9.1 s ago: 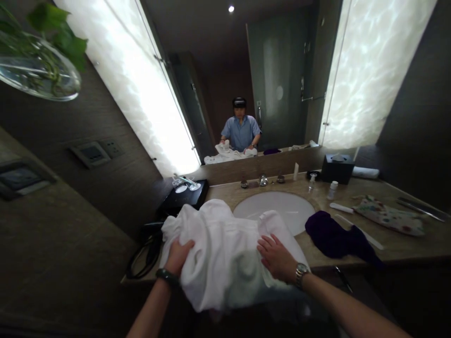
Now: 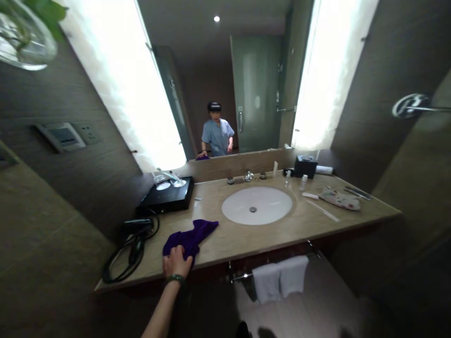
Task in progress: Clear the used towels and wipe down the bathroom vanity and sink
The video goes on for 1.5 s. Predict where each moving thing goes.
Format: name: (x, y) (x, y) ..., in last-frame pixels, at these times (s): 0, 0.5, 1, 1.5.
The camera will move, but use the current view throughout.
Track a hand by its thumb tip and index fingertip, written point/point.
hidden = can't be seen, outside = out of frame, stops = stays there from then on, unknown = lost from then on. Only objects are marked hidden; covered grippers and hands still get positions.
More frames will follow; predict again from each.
purple cleaning cloth: (189, 239) (247, 227) (190, 220) (215, 221)
left hand: (188, 257)/(185, 254) (243, 261)/(247, 251) unknown

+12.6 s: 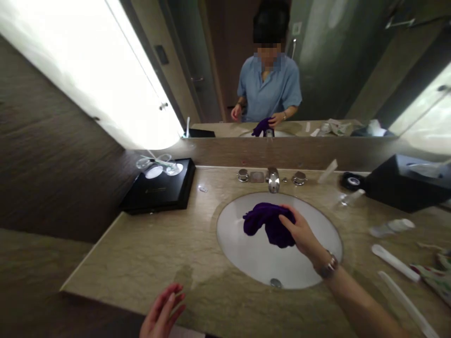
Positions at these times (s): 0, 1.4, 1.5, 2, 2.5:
purple cleaning cloth: (271, 223) (182, 252) stops
right hand: (278, 216)/(276, 208) (266, 201)/(263, 206) (266, 201)/(263, 206) (251, 265)/(245, 249) (270, 265)/(261, 249)

